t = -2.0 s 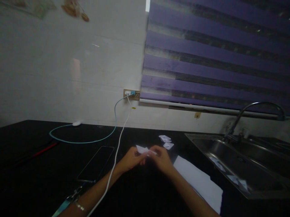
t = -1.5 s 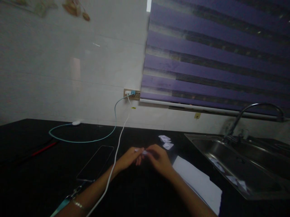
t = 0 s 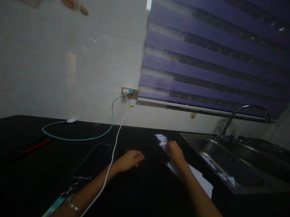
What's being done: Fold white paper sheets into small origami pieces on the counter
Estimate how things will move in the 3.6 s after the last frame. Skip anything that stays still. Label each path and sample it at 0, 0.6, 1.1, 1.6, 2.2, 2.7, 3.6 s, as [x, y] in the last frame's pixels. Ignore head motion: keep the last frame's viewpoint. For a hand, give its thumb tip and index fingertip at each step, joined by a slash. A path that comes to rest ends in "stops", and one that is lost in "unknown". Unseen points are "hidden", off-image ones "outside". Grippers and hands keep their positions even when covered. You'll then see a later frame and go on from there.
white paper sheet: [198, 179] [198, 179] [198, 179] [179, 167] [186, 171] [190, 174] [141, 152]
left hand: [145, 156]/[142, 163] [144, 157]/[141, 163] [143, 156]/[141, 163] [143, 155]/[141, 163] [143, 157]/[141, 163] [144, 157]/[142, 164] [136, 140]/[142, 151]
right hand: [169, 149]/[167, 149] [170, 150]/[164, 148] [168, 147]/[166, 141] [185, 177]/[183, 178] [188, 175]/[193, 182] [189, 169]/[202, 180] [152, 139]/[154, 148]

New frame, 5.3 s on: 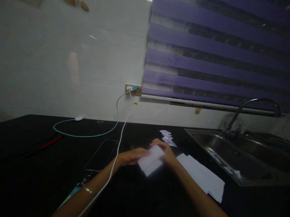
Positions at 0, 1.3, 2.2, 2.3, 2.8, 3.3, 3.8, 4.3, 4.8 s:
white paper sheet: [151, 160] [148, 149] [149, 148] [148, 148] [149, 146] [148, 147] [148, 146] [146, 150] [145, 153]
left hand: [150, 152]/[152, 158] [150, 148]/[152, 147] [150, 147]/[152, 146] [150, 146]/[152, 146] [149, 146]/[149, 150] [147, 147]/[138, 160] [147, 146]/[143, 157] [146, 143]/[145, 153] [144, 140]/[142, 148]
right hand: [153, 152]/[151, 146] [155, 144]/[154, 145] [156, 142]/[155, 144] [156, 142]/[155, 144] [153, 146]/[154, 152] [153, 147]/[154, 153] [152, 147]/[152, 151] [151, 152]/[151, 154] [151, 154]/[152, 157]

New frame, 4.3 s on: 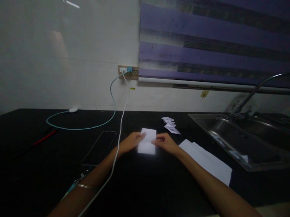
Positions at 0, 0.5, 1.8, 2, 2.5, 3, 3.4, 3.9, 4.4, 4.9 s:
left hand: [147, 134]/[146, 144] [144, 130]/[143, 139] [145, 137]/[148, 135] [143, 137]/[147, 136] [150, 137]/[146, 141] [149, 137]/[146, 141] [149, 138]/[146, 142] [149, 138]/[147, 145] [148, 136]/[144, 145] [148, 136]/[144, 143]
right hand: [153, 143]/[152, 144] [152, 145]/[154, 147] [156, 137]/[153, 134] [157, 137]/[153, 135] [157, 133]/[153, 130] [152, 140]/[152, 138] [152, 141]/[152, 139] [152, 139]/[151, 141] [156, 135]/[153, 139] [153, 139]/[150, 140]

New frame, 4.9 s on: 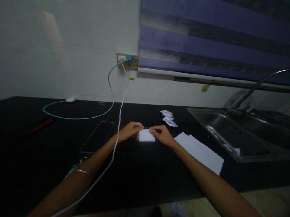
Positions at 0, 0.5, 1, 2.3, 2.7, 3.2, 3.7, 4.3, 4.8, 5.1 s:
white paper sheet: [146, 135] [149, 130] [149, 131] [152, 134] stops
left hand: [146, 127]/[142, 133] [146, 129]/[142, 137] [146, 129]/[146, 137] [150, 131]/[147, 140] [150, 129]/[147, 139] [152, 133]/[150, 138] [150, 132]/[147, 139] [151, 132]/[148, 140] stops
right hand: [150, 130]/[148, 131] [149, 133]/[149, 121] [148, 140]/[146, 129] [154, 127]/[153, 128] [154, 126]/[153, 127] [155, 126]/[154, 127] [154, 127]/[153, 128] [154, 127]/[153, 128] [154, 127]/[153, 127] [153, 126]/[154, 124]

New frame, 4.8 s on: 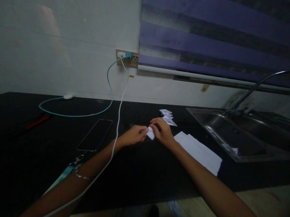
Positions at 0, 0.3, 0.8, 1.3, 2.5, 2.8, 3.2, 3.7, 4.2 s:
white paper sheet: [150, 133] [150, 132] [152, 126] [150, 125] [148, 126] [148, 128] [148, 129] [147, 131] [145, 131]
left hand: [149, 130]/[145, 139] [150, 129]/[145, 138] [147, 127]/[145, 134] [146, 125]/[141, 134] [146, 124]/[146, 132] [146, 125]/[145, 133] [147, 129]/[147, 134] [146, 126]/[145, 134] [145, 128]/[145, 133]
right hand: [152, 126]/[151, 126] [152, 124]/[153, 122] [149, 128]/[151, 124] [152, 126]/[150, 125] [151, 132]/[147, 120] [155, 127]/[149, 118] [151, 126]/[150, 123] [151, 129]/[147, 125] [150, 134]/[143, 131]

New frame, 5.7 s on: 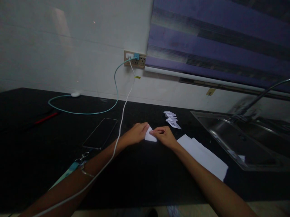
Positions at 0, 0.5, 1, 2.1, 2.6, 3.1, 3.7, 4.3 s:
white paper sheet: [150, 134] [151, 135] [152, 136] [152, 134] [151, 134] [150, 128] [148, 135] [155, 138]
left hand: [149, 126]/[147, 133] [152, 132]/[146, 139] [153, 132]/[147, 140] [151, 126]/[153, 131] [151, 125]/[152, 131] [144, 117]/[149, 119] [148, 120]/[148, 129] [154, 133]/[149, 140]
right hand: [151, 133]/[152, 136] [153, 129]/[152, 131] [153, 129]/[152, 131] [157, 124]/[156, 132] [154, 127]/[155, 133] [154, 128]/[153, 130] [152, 134]/[152, 135] [154, 127]/[154, 129]

